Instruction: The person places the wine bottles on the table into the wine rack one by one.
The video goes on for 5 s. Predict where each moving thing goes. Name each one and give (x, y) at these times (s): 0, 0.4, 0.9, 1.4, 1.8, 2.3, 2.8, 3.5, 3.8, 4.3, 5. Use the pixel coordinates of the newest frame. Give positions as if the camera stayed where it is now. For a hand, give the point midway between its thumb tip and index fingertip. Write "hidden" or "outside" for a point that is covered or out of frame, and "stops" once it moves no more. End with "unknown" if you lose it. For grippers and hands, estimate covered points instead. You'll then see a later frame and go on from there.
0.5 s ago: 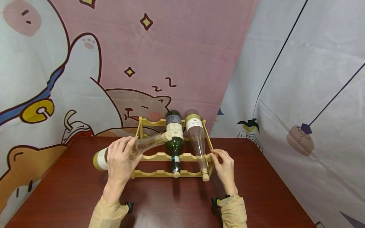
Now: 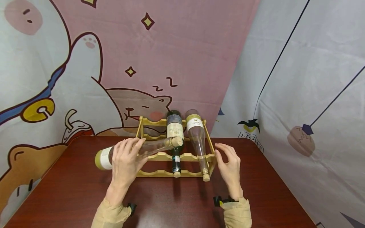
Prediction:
clear wine bottle with white and yellow label: (135, 151) (136, 154) (135, 154) (134, 155) (133, 155) (130, 157) (128, 156) (130, 156) (131, 155) (132, 156) (134, 155)
left hand: (148, 148) (151, 150) (151, 151) (152, 152) (153, 153) (153, 152) (155, 151) (157, 151) stops
right hand: (218, 148) (211, 148) (201, 150) (194, 152) (186, 151) (175, 153) (168, 154) (168, 156) (171, 158) (173, 159) (174, 158)

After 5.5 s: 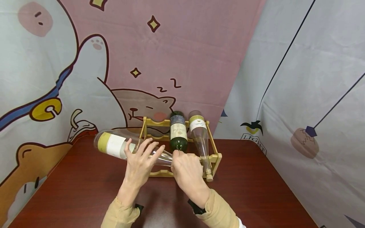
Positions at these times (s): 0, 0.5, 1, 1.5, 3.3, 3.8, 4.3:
clear wine bottle with white and yellow label: (140, 151) (141, 145) (144, 139) (151, 130) (163, 131) (162, 132) (161, 133)
left hand: (160, 149) (159, 148) (161, 148) (147, 144) (144, 149) stops
right hand: (179, 160) (179, 162) (181, 158) (181, 155) (173, 148) (172, 147) (169, 148)

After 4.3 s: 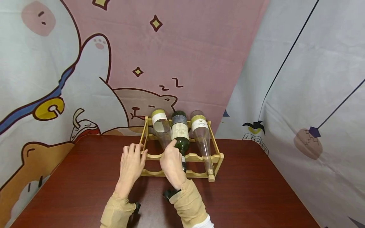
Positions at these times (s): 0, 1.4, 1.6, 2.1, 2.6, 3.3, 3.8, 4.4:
clear wine bottle with white and yellow label: (163, 133) (158, 135) (157, 135) (156, 136) stops
right hand: (171, 148) (156, 155) (155, 155) (153, 157) (151, 157) (153, 157) (152, 161) (154, 161)

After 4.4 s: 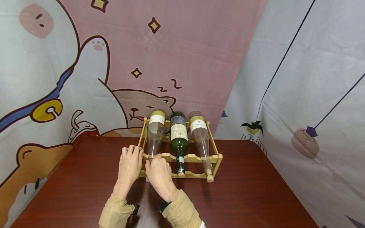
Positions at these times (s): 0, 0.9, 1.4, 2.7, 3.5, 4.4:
right hand: (153, 161) (153, 162) (154, 161) (154, 162) (157, 162) (199, 151)

